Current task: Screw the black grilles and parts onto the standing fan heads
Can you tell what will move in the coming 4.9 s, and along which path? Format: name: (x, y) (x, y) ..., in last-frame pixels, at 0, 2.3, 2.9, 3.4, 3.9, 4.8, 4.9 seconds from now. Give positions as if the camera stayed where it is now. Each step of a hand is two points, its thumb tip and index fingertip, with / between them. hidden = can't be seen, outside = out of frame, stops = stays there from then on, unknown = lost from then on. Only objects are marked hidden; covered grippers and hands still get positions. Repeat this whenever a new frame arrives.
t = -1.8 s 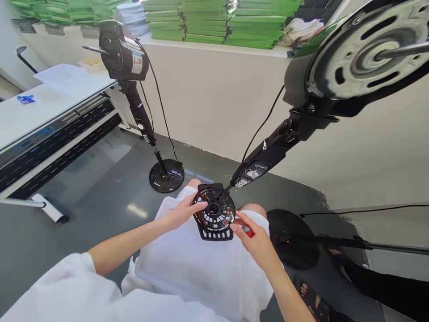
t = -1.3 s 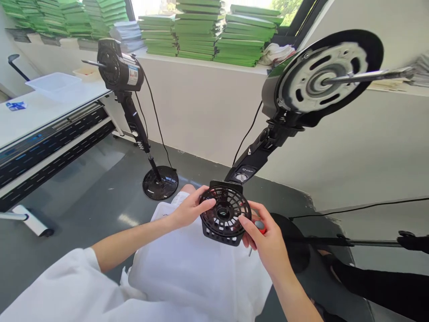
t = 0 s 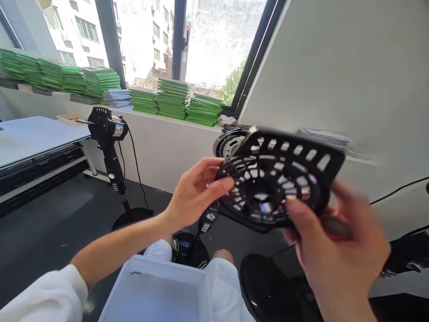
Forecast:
black round plastic grille: (271, 183) (242, 150) (243, 151) (237, 148) stops
red-handled screwdriver: (333, 227) hidden hidden (197, 281) (155, 274) (175, 308) (177, 310)
left hand: (237, 181)/(226, 168) (232, 136)/(231, 128) (222, 140)/(227, 123) (127, 241)/(130, 229) (122, 265)/(128, 257) (138, 265)/(144, 254) (144, 263)/(150, 251)

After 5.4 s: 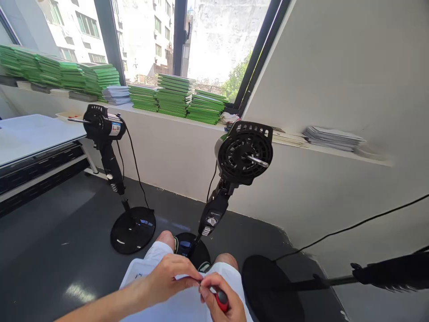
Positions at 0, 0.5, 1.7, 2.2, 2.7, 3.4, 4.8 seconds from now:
red-handled screwdriver: (221, 300) (232, 285) hidden (280, 171) (270, 174) (263, 182) (260, 180)
small metal screw: hidden (215, 263) hidden (259, 158) hidden hidden hidden
left hand: (200, 295)/(206, 281) (219, 271)/(223, 267) (246, 132)/(254, 121) (246, 130)/(253, 118) (245, 128)/(251, 119) (245, 132)/(253, 121) (238, 159)/(252, 152)
right hand: (201, 294)/(200, 290) (217, 267)/(216, 267) unknown

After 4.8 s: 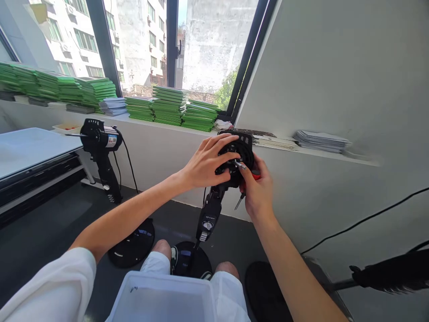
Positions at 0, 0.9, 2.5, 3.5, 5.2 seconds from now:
red-handled screwdriver: (248, 186) (246, 191) hidden (283, 184) hidden
left hand: (227, 167)/(239, 160) (238, 161)/(241, 160) (245, 162)/(242, 162) (242, 162)/(241, 161) (237, 166)/(233, 133)

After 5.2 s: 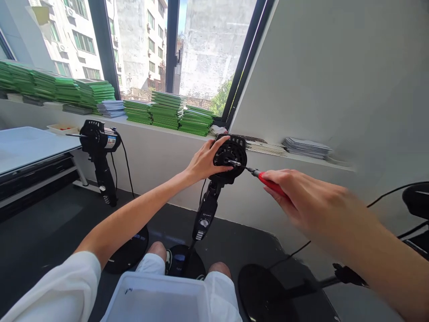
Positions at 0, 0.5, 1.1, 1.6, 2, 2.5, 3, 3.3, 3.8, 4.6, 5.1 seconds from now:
red-handled screwdriver: hidden (273, 169) (270, 169) (276, 189) (274, 203) (288, 220) (260, 180) (255, 174) (261, 182) (265, 193) (260, 192)
small metal screw: hidden hidden hidden hidden hidden hidden (240, 169) (234, 168) (236, 169) (252, 179) (250, 175)
left hand: (231, 167)/(227, 137) (231, 167)/(226, 138) (229, 166)/(228, 136) (234, 168)/(238, 155) (235, 165)/(238, 166) (237, 168)/(238, 168) (238, 169)/(236, 166) (239, 168)/(236, 166) (241, 170)/(237, 167) (223, 176)/(210, 138) (229, 171)/(220, 143)

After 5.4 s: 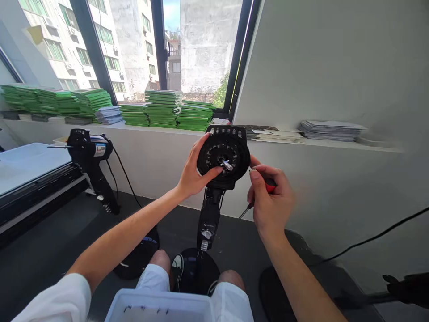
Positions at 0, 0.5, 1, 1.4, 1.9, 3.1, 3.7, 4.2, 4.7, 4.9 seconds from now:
red-handled screwdriver: (263, 190) (256, 210) (240, 226) (252, 208) (263, 172) (261, 170) (244, 177) (247, 179) (240, 231) (245, 259)
small metal screw: (251, 168) (257, 188) (228, 208) (238, 189) (240, 161) (238, 159) hidden hidden hidden hidden
left hand: (222, 169)/(207, 135) (202, 168)/(188, 140) (221, 201)/(193, 151) (223, 185)/(203, 135) (226, 179)/(209, 135) (228, 177)/(212, 136) stops
right hand: (250, 168)/(250, 171) (259, 185)/(251, 187) (228, 209)/(225, 204) (239, 190)/(237, 190) (243, 160)/(246, 160) (235, 154)/(246, 143) (230, 150)/(239, 145) (230, 152)/(237, 145) (239, 224)/(241, 223) (245, 257)/(245, 256)

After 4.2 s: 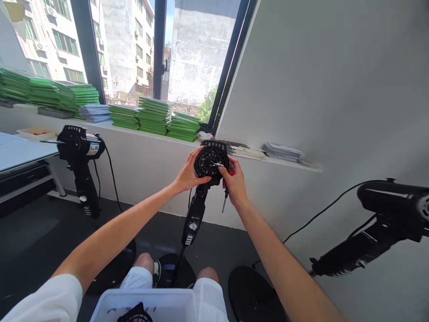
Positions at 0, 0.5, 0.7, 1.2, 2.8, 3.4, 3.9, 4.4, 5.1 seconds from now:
red-handled screwdriver: (228, 183) (222, 222) (224, 244) (261, 191) (253, 177) (253, 169) stops
right hand: (218, 163)/(222, 157) (221, 217)/(222, 217) (224, 242)/(224, 242) (264, 200)/(260, 187) (250, 181)/(261, 176) (247, 170)/(260, 165) (243, 167)/(260, 165) (249, 165)/(261, 163) (243, 164)/(254, 161)

